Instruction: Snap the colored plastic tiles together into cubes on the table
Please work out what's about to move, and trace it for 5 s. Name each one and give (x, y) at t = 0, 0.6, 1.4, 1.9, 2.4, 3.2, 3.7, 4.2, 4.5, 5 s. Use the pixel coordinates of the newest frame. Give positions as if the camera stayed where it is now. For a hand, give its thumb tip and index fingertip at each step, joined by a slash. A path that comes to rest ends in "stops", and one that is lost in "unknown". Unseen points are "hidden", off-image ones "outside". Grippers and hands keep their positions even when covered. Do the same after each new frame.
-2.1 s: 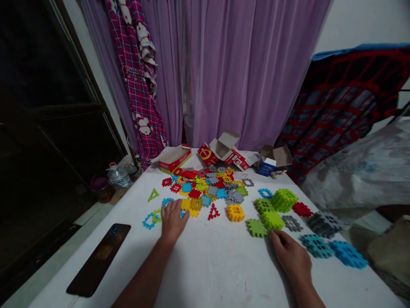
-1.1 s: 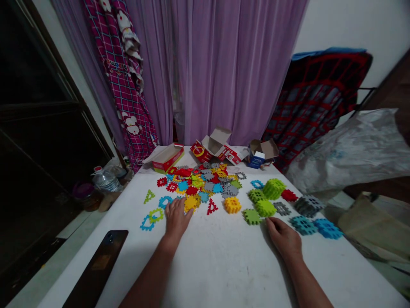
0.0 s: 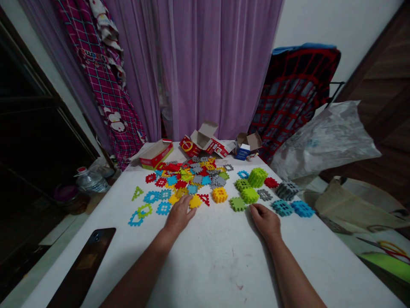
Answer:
solid yellow square tile: (174, 199) (174, 199) (176, 200) (183, 212) (182, 214) (195, 198) (195, 197) (193, 199) stops
left hand: (194, 207)/(194, 197) (191, 206)/(194, 198) (176, 203)/(171, 200) (176, 207)/(177, 217) (177, 223)/(181, 209) (195, 203)/(191, 195) (195, 204)/(190, 195) (192, 206)/(189, 196) stops

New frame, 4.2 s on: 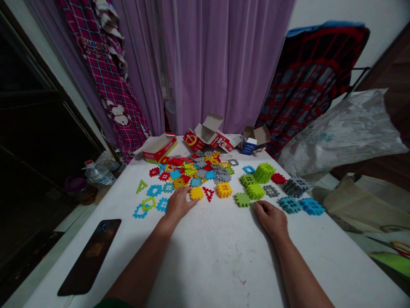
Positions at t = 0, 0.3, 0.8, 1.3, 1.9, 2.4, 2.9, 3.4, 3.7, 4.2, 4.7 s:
solid gray-teal square tile: (196, 182) (196, 182) (196, 182) (196, 182) (196, 182) (189, 181) (186, 171) (181, 196) stops
left hand: (196, 201)/(192, 190) (195, 202)/(192, 191) (195, 202)/(193, 191) (196, 203)/(193, 190) (193, 188)/(194, 186) (183, 181)/(185, 179) (183, 174)/(183, 178) (176, 195)/(176, 194) (176, 197)/(174, 194) (180, 202)/(180, 192) (153, 193)/(149, 188)

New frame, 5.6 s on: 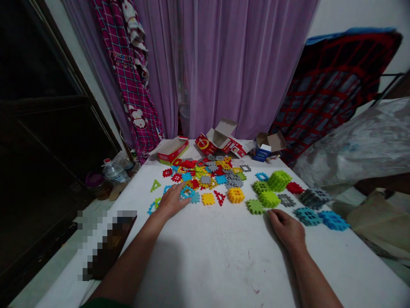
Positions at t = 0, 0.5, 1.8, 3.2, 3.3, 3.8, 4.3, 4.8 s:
blue open frame tile: (186, 193) (195, 196) (207, 200) (234, 213) stops
left hand: (188, 198)/(185, 183) (198, 201)/(192, 188) (209, 203)/(198, 199) (234, 221)/(231, 215) (225, 218)/(223, 215) (207, 210)/(207, 212) stops
right hand: (270, 212)/(269, 212) (271, 212)/(267, 214) (271, 212)/(268, 213) (264, 215)/(260, 214) (256, 217)/(250, 215) (238, 221)/(237, 222) stops

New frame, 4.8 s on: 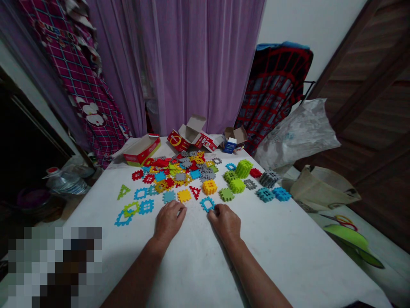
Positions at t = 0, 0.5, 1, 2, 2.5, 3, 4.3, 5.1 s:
blue open frame tile: (208, 204) (272, 194) (285, 191) stops
right hand: (213, 211)/(214, 211) (277, 202)/(278, 202) (288, 197)/(289, 196) (288, 197)/(289, 196) (288, 196)/(289, 196) (287, 197)/(289, 198) (280, 193)/(286, 189) (284, 196)/(291, 195)

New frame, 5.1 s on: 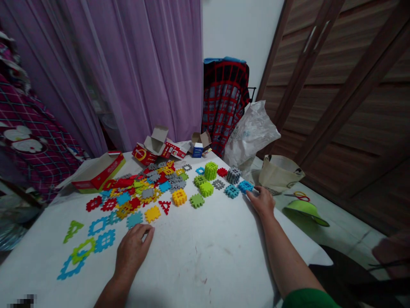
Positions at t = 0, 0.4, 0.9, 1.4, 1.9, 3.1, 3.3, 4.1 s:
blue window-pattern square tile: (104, 240) (104, 240) (104, 240) (104, 240) (104, 240) (125, 225) (149, 219) (162, 223)
left hand: (152, 229)/(152, 232) (151, 229)/(152, 232) (152, 229)/(152, 232) (152, 229)/(152, 232) (150, 231)/(153, 234) (120, 224)/(123, 227) (146, 216)/(148, 222) (159, 224)/(159, 217)
right hand: (247, 190)/(253, 188) (248, 190)/(253, 189) (247, 190)/(253, 189) (247, 190)/(252, 189) (259, 190)/(258, 192) (212, 207)/(213, 205) (203, 211)/(204, 210) (176, 226)/(172, 217)

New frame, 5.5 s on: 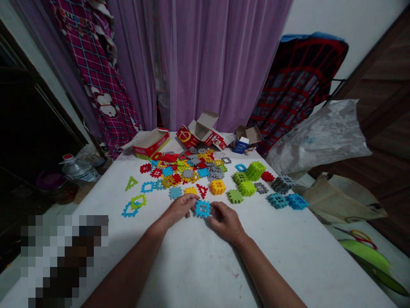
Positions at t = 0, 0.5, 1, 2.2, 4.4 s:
blue window-pattern square tile: (202, 209) (255, 192) (299, 199) stops
blue open frame tile: (147, 187) (147, 187) (147, 187) (147, 187) (178, 182)
left hand: (198, 200)/(199, 199) (196, 199)/(196, 199) (196, 199)/(196, 198) (197, 200)/(196, 198) (177, 186)/(177, 189)
right hand: (211, 217)/(209, 208) (256, 200)/(263, 197) (306, 202)/(313, 206) (300, 202)/(305, 205) (307, 211)/(305, 206)

